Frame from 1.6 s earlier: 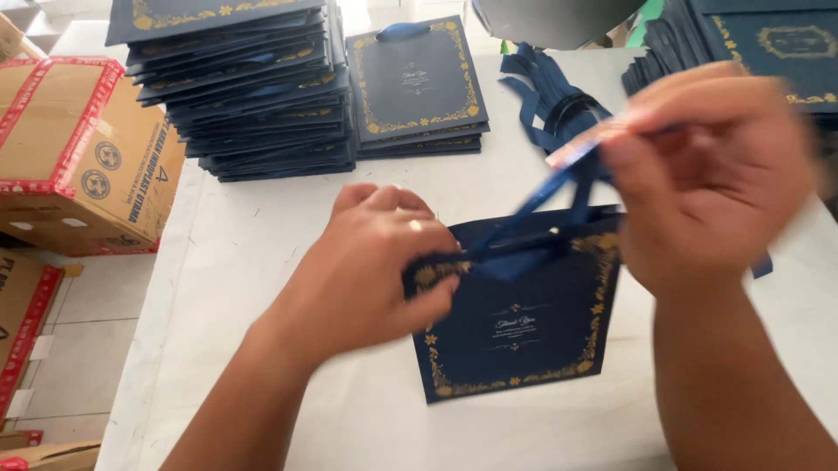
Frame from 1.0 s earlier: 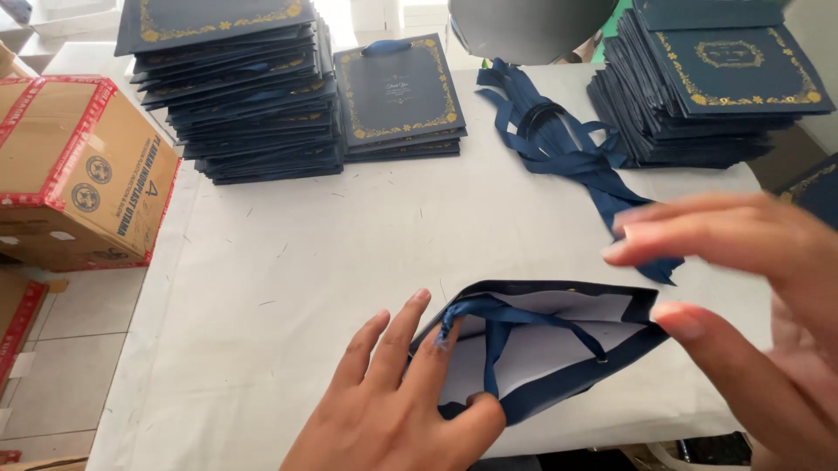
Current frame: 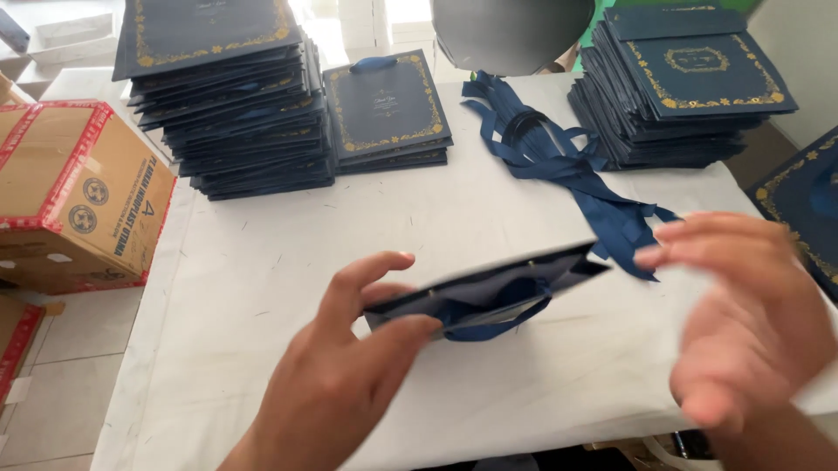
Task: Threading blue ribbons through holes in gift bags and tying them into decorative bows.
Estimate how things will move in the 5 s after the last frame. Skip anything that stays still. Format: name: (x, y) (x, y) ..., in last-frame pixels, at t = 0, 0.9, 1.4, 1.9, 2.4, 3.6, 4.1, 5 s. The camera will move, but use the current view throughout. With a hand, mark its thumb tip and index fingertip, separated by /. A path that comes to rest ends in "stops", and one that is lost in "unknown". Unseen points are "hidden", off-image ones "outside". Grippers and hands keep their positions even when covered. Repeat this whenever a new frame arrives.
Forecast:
navy gift bag with gold floral border: (487, 290) (463, 328) (470, 304) (459, 310) (439, 306) stops
blue satin ribbon: hidden hidden (544, 157) (525, 134) (446, 245) (516, 211) stops
left hand: (416, 328)/(423, 335) (466, 340)/(424, 258) (464, 330)/(482, 271) (443, 346)/(454, 250) (418, 277)/(398, 264) (413, 240)/(412, 225) (411, 242)/(411, 238) (414, 250)/(419, 244)
right hand: (713, 424)/(682, 259) (499, 228)/(516, 225) (548, 170)/(552, 167) (498, 177)/(526, 167) (455, 236)/(461, 228) (428, 241)/(426, 235) (426, 242)/(422, 238) (429, 249)/(431, 255)

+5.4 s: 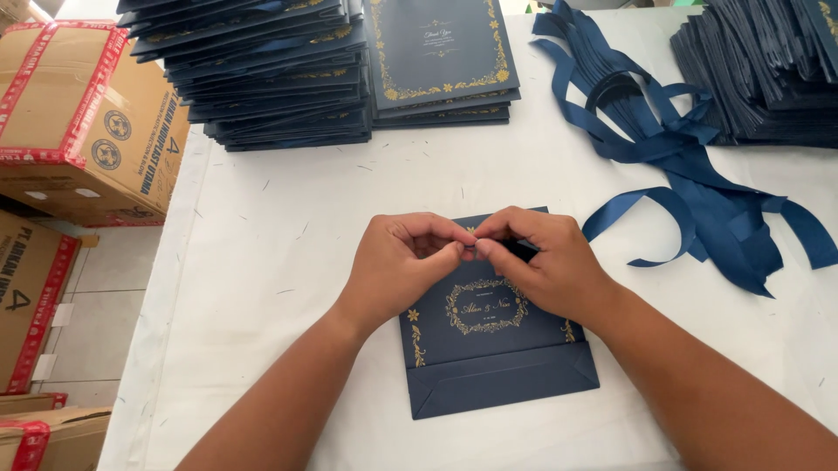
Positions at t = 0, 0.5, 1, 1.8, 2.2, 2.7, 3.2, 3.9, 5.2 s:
navy gift bag with gold floral border: (494, 314) (494, 314) (495, 314) (476, 365) (477, 366) (477, 367) (475, 367) (474, 373) (489, 356)
blue satin ribbon: (613, 209) (614, 210) (633, 198) (607, 206) (608, 206) (605, 208) (598, 211) (596, 214) (448, 234)
left hand: (467, 250)/(475, 239) (468, 241)/(470, 233) (480, 265)/(470, 206) (444, 271)/(465, 276) (466, 278)/(462, 272) (469, 284)/(460, 272) (472, 276)/(454, 267) (446, 250)/(434, 236) (444, 217)/(444, 201)
right hand: (478, 241)/(474, 239) (483, 236)/(479, 240) (516, 207)/(516, 207) (478, 270)/(491, 274) (481, 272)/(491, 277) (477, 273)/(485, 276) (474, 278)/(481, 280) (462, 314)/(461, 265) (461, 297)/(465, 242)

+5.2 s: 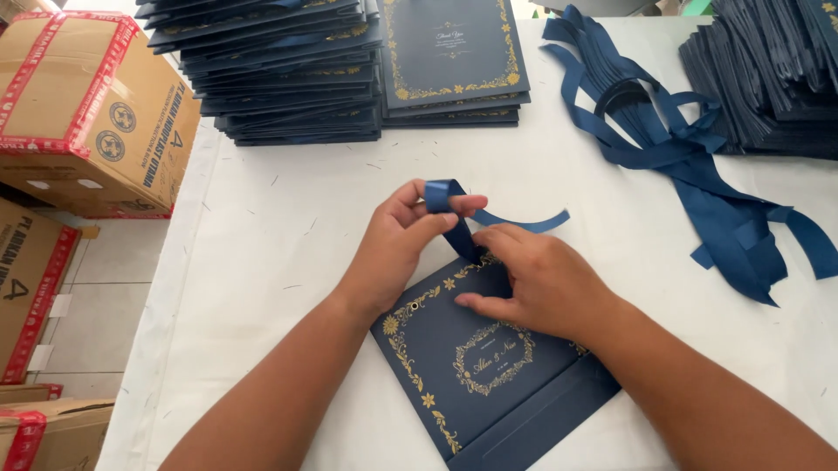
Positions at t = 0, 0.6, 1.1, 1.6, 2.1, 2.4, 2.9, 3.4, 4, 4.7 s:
navy gift bag with gold floral border: (495, 356) (562, 374) stops
blue satin ribbon: (458, 233) (452, 217) (489, 249) (506, 250) (506, 254) (512, 245) (529, 241) (526, 241) (523, 244) (527, 252)
left hand: (456, 216)/(455, 200) (359, 146)/(385, 141) (493, 234)/(507, 225) (501, 240)/(496, 241) (496, 235)/(489, 235) (494, 227)/(495, 222) (490, 236)/(496, 216) (476, 226)/(484, 210) (485, 237)/(491, 225) (473, 246)/(486, 232)
right hand: (468, 297)/(473, 242) (512, 307)/(529, 226) (510, 242)/(492, 217) (514, 255)/(525, 193) (486, 256)/(495, 215) (500, 242)/(498, 223) (503, 230)/(502, 227) (505, 233)/(503, 234) (501, 237)/(497, 239) (500, 239)/(500, 247)

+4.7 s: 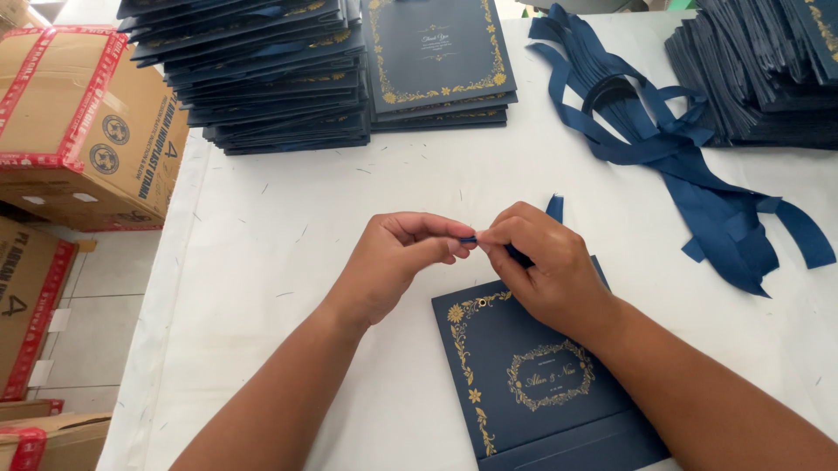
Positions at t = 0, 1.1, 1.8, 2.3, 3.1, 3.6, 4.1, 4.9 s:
navy gift bag with gold floral border: (550, 375) (550, 375) (550, 375) (550, 375) (514, 346) (511, 346) (515, 344) (527, 368)
blue satin ribbon: (513, 251) (515, 247) (517, 248) (535, 253) (547, 226) (538, 227) (546, 224) (476, 273)
left hand: (459, 246)/(472, 232) (471, 243)/(473, 230) (477, 242)/(476, 232) (492, 277)/(474, 251) (441, 262)/(479, 267) (438, 286)/(462, 278) (441, 283)/(455, 283) (393, 216)/(388, 210)
right hand: (487, 239)/(486, 247) (483, 241)/(480, 241) (485, 236)/(481, 237) (496, 244)/(496, 247) (482, 281)/(489, 285) (472, 292)/(478, 298) (449, 315)/(456, 239) (569, 167)/(564, 181)

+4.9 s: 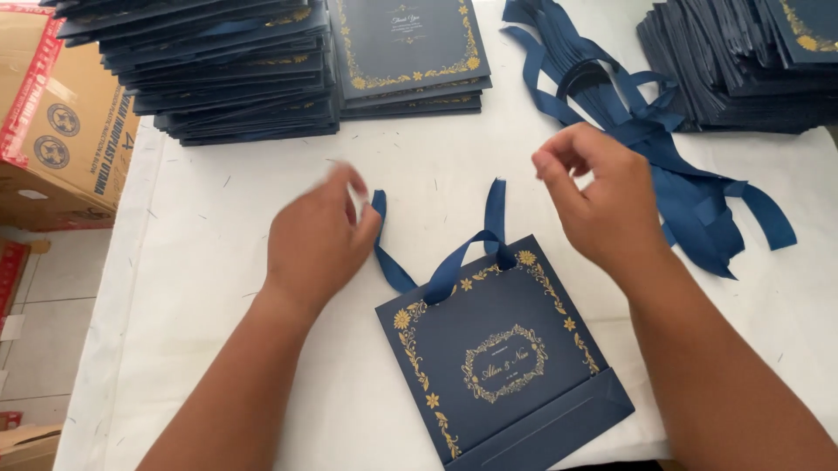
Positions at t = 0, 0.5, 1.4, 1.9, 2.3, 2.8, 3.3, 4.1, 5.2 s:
navy gift bag with gold floral border: (504, 360) (496, 366) (468, 385) (465, 387) (461, 372) stops
blue satin ribbon: (452, 264) (445, 275) (445, 293) (443, 298) (446, 286) (442, 278) (443, 273) (433, 268) (445, 229)
left hand: (363, 208)/(359, 201) (395, 255)/(384, 262) (384, 240)/(376, 251) (396, 247)/(383, 251) (402, 218)/(380, 230) (408, 170)/(409, 165) (378, 136)/(389, 143) (416, 154)/(423, 156) (425, 160)/(431, 136)
right hand: (542, 154)/(538, 168) (492, 232)/(509, 246) (464, 232)/(480, 249) (457, 230)/(470, 241) (467, 200)/(482, 206) (438, 211)/(457, 199) (443, 203)/(439, 193) (437, 166)/(433, 173) (457, 151)/(448, 158)

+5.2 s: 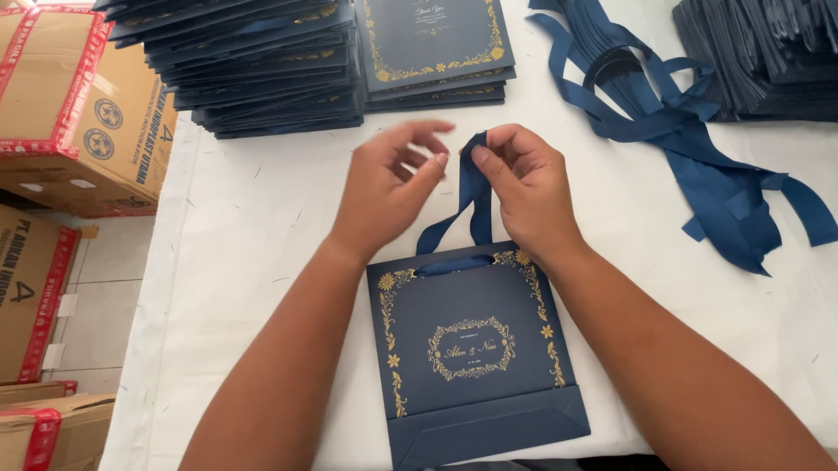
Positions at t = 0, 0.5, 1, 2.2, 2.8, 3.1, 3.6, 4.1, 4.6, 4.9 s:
navy gift bag with gold floral border: (475, 353) (475, 353) (475, 353) (487, 279) (444, 292) (446, 301) stops
blue satin ribbon: (465, 222) (464, 220) (465, 206) (454, 203) (430, 188) (436, 185) (420, 189) (439, 185) (446, 172) (451, 172)
left hand: (446, 156)/(453, 132) (469, 183)/(471, 157) (445, 141)/(441, 145) (437, 197)/(445, 120) (422, 198)/(431, 140) (438, 196)/(443, 122) (416, 196)/(407, 125) (442, 189)/(442, 108) (439, 175)/(438, 113) (444, 173)/(443, 115)
right hand: (479, 146)/(469, 153) (459, 170)/(452, 176) (460, 173)/(453, 167) (440, 188)/(452, 205) (449, 190)/(457, 200) (455, 189)/(463, 206) (434, 199)/(436, 201) (452, 191)/(447, 202) (450, 184)/(446, 185) (455, 175)/(454, 189)

